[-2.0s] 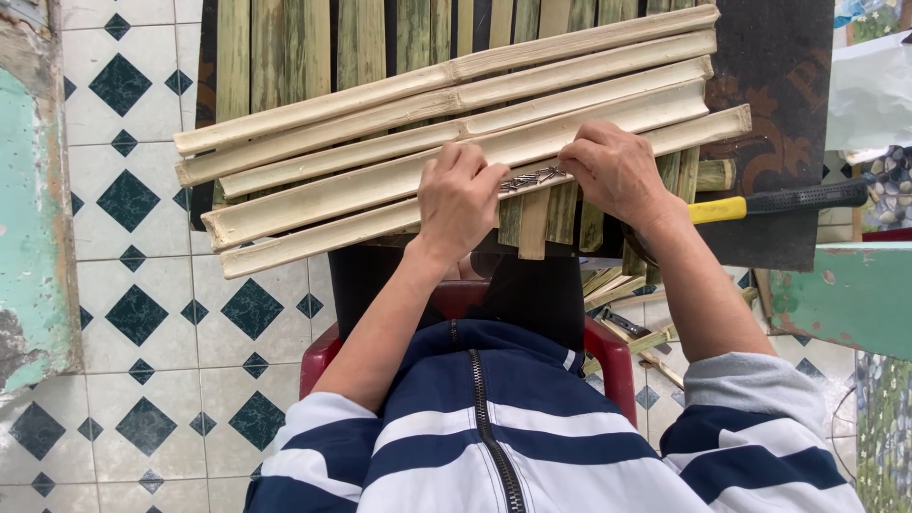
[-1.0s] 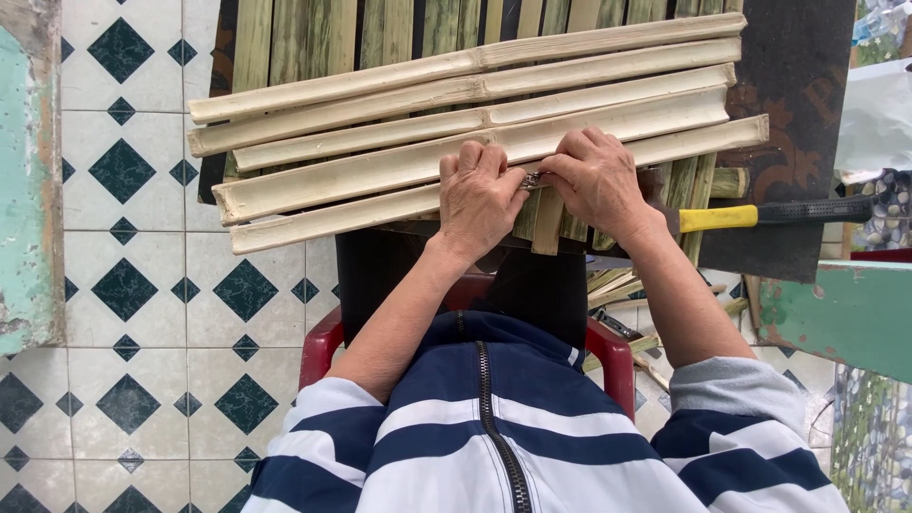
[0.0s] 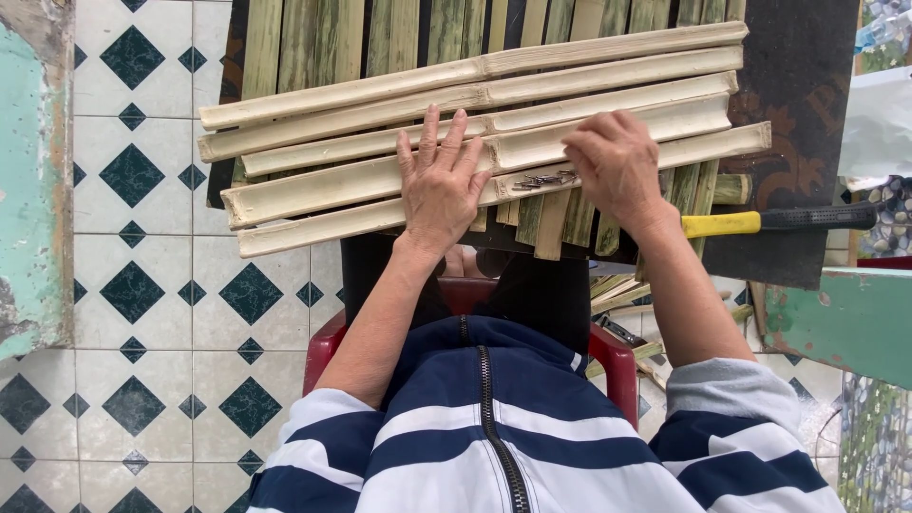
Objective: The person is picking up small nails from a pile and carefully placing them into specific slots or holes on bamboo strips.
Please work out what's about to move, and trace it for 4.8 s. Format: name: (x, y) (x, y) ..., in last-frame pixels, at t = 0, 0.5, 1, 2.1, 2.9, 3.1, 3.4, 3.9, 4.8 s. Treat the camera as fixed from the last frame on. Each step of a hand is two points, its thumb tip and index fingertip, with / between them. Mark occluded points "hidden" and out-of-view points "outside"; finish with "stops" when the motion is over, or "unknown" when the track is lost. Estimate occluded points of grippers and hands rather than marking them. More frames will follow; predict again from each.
short narrow bamboo strip: (490, 123) (490, 123) (492, 125) (494, 89) (499, 121) stops
left hand: (492, 167)/(479, 142) (435, 128)/(433, 84) (437, 143)/(438, 86) (404, 112)/(404, 113) (418, 132)/(415, 134) (418, 140)/(420, 124) (428, 199)/(412, 195) (419, 230)/(414, 201) (422, 234)/(417, 208)
right hand: (567, 142)/(567, 144) (580, 110)/(582, 115) (552, 126)/(562, 113) (575, 92)/(573, 75) (556, 103)/(557, 101) (556, 102)/(559, 97) (579, 120)/(588, 121) (622, 182)/(624, 155) (617, 193)/(617, 161)

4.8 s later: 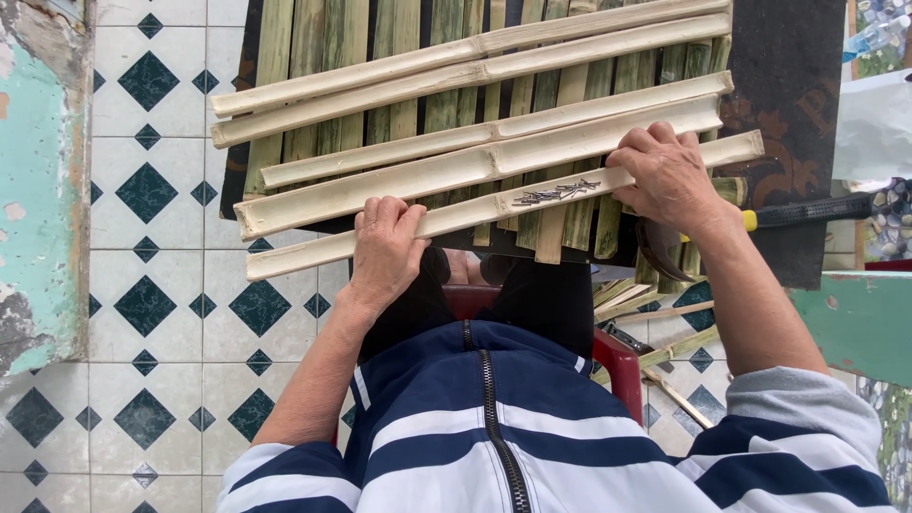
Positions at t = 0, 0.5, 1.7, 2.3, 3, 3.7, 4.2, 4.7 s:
short narrow bamboo strip: (497, 130) (497, 130) (490, 126) (499, 99) (488, 91) stops
wide bamboo strip: (480, 162) (480, 162) (480, 162) (480, 162) (491, 189) stops
bamboo strip with nails in its groove: (506, 202) (499, 149) (453, 81) (467, 89) (489, 136) (488, 150) (489, 158) (491, 159)
left hand: (425, 240)/(420, 214) (401, 177)/(399, 163) (352, 138)/(337, 106) (364, 145)/(355, 110) (400, 172)/(400, 141) (405, 188)/(402, 155) (406, 180)/(406, 164) (409, 136)/(401, 114)
right hand: (615, 197)/(614, 166) (619, 147)/(618, 113) (504, 96)/(512, 97) (489, 107)/(532, 129) (509, 212)/(507, 170) (605, 124)/(601, 117) (600, 127)/(598, 122) (567, 70)/(568, 61)

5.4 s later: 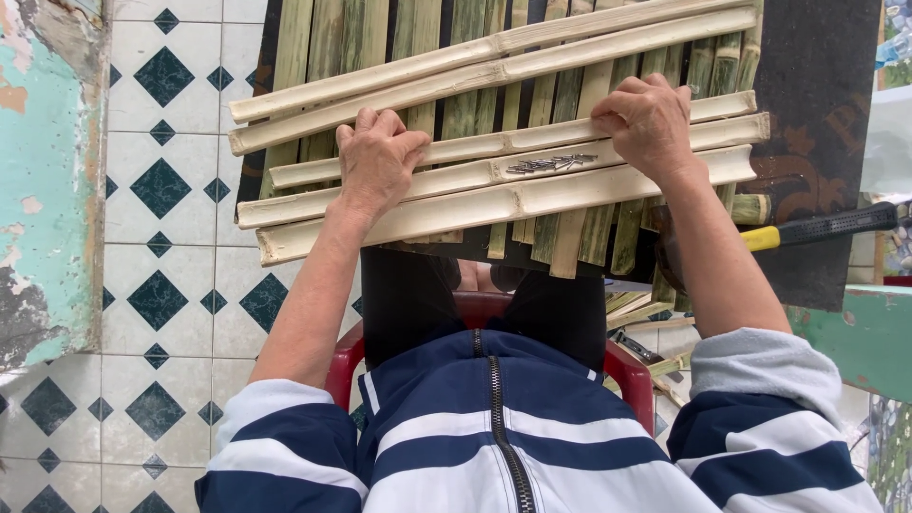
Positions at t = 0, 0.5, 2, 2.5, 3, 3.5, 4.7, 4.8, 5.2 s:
short narrow bamboo strip: (513, 141) (501, 144) (524, 136) (549, 132) (547, 132) (530, 139) stops
bamboo strip with nails in its groove: (504, 168) (504, 168) (504, 168) (504, 168) (518, 170) (529, 165) (538, 164) stops
left hand: (422, 146)/(426, 150) (403, 158)/(404, 152) (328, 154)/(321, 149) (413, 161)/(409, 179) (446, 184)/(422, 187) (451, 166)/(450, 179) (476, 226)/(447, 207) (459, 228)/(446, 211) (464, 218)/(471, 208)
right hand: (599, 115)/(595, 118) (587, 117)/(581, 123) (721, 101)/(711, 116) (626, 136)/(627, 141) (615, 125)/(618, 123) (598, 125)/(598, 118) (580, 185)/(593, 161) (576, 203)/(590, 177) (597, 199)/(611, 176)

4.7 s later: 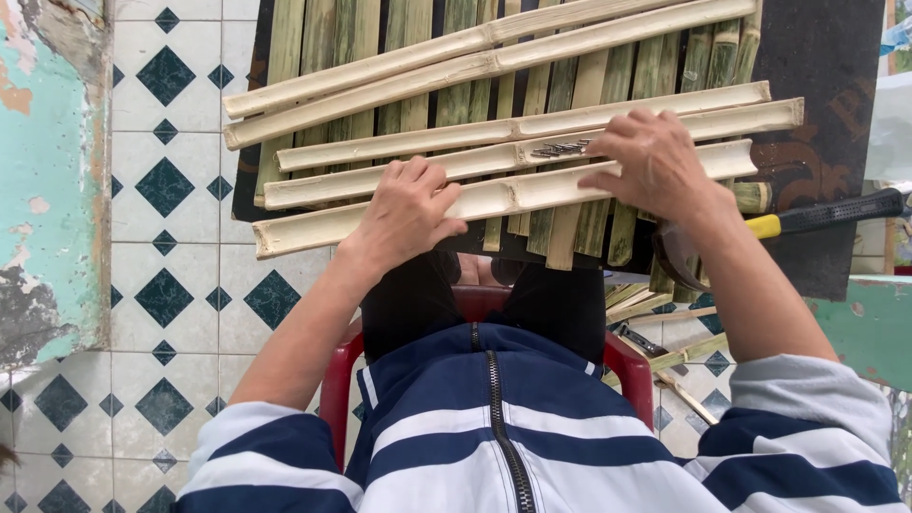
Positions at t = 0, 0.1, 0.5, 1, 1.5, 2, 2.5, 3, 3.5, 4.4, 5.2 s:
long slightly bent bamboo strip: (484, 36) (484, 36) (484, 36) (484, 36) (484, 36) (484, 36) (490, 39) (511, 69) (514, 80) stops
bamboo strip with dark node: (490, 63) (490, 63) (490, 63) (490, 63) (493, 68) (511, 102) (512, 108) (513, 108) (513, 108) (513, 105) (521, 104)
left hand: (472, 219)/(443, 201) (456, 222)/(442, 205) (461, 212)/(467, 202) (484, 162)/(482, 149) (446, 87)/(441, 85) (462, 106)/(466, 114) (446, 70)/(443, 37) (475, 74)/(469, 76) (473, 88)/(470, 92) (506, 158)/(485, 100) (490, 153)/(473, 139)
right hand: (577, 177)/(591, 153) (573, 196)/(587, 170) (594, 191)/(608, 168) (587, 167)/(602, 153) (558, 55)/(564, 50) (588, 94)/(587, 82) (580, 97)/(583, 80) (585, 91)/(586, 81) (552, 94)/(560, 97) (536, 100)/(545, 98) (541, 99)/(541, 99)

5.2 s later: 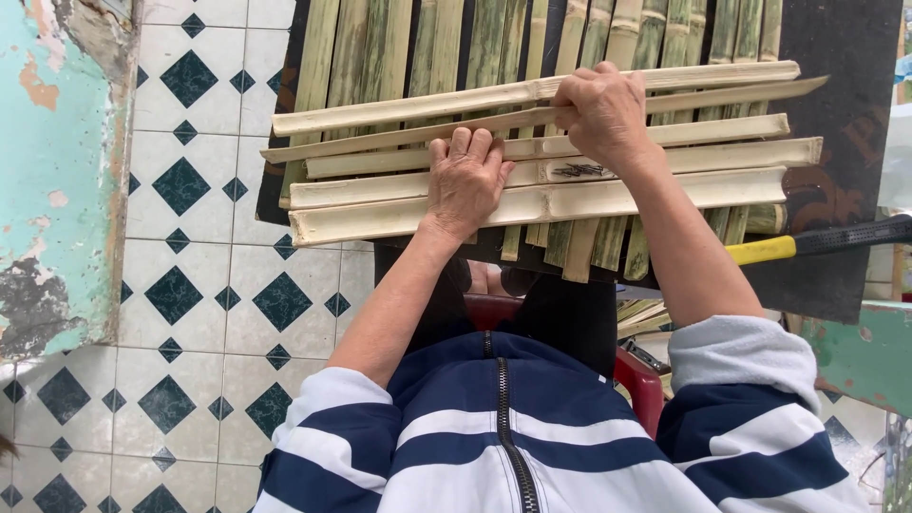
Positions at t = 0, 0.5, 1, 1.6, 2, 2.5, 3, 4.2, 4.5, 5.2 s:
long slightly bent bamboo strip: (536, 90) (536, 90) (536, 90) (536, 90) (543, 85) (543, 85) (543, 94) (628, 50) (647, 10) (544, 106)
bamboo strip with dark node: (544, 115) (566, 17) (552, 10) (541, 120) (546, 129) stops
left hand: (513, 162)/(497, 148) (563, 98)/(575, 33) (511, 36)/outside (482, 149)/(515, 109) (488, 125)/(508, 118) (507, 118)/(513, 123) (481, 107)/(479, 102) (620, 18)/outside (535, 23)/outside (473, 104)/(468, 104)
right hand: (564, 112)/(564, 112) (560, 26)/(574, 5) (673, 17)/outside (615, 102)/(621, 96) (625, 103)/(631, 96) (625, 88)/(634, 85) (581, 85)/(576, 88) unknown

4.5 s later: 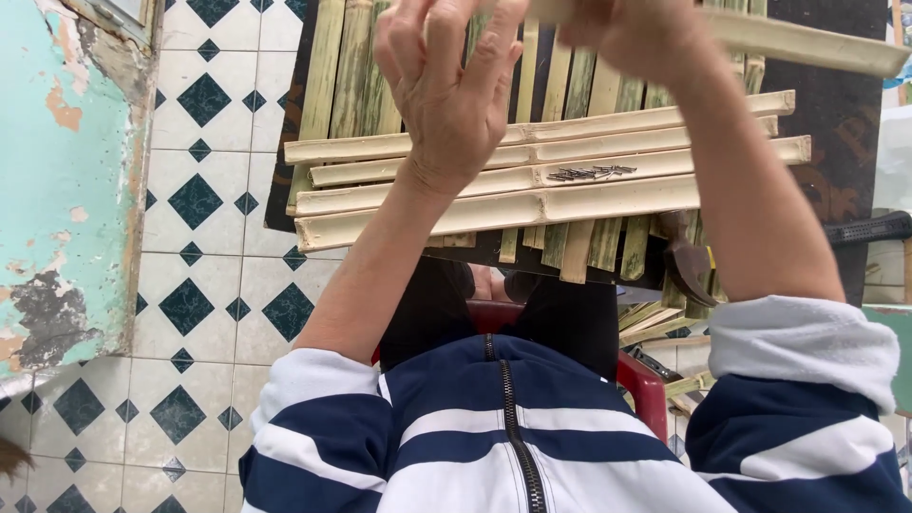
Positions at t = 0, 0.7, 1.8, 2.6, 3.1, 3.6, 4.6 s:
long slightly bent bamboo strip: (627, 17) (537, 111) stops
left hand: (515, 29)/outside (468, 111)/(464, 112) (511, 154)/(510, 109) (514, 141)/(513, 99) (503, 128)/(505, 95) (505, 126)/(508, 87) (511, 131)/(511, 92)
right hand: (563, 33)/(558, 5) (535, 101)/(528, 98) (523, 108)/(519, 102) (531, 112)/(531, 102) (527, 113)/(525, 96) (543, 123)/(541, 103) (531, 153)/(539, 156)

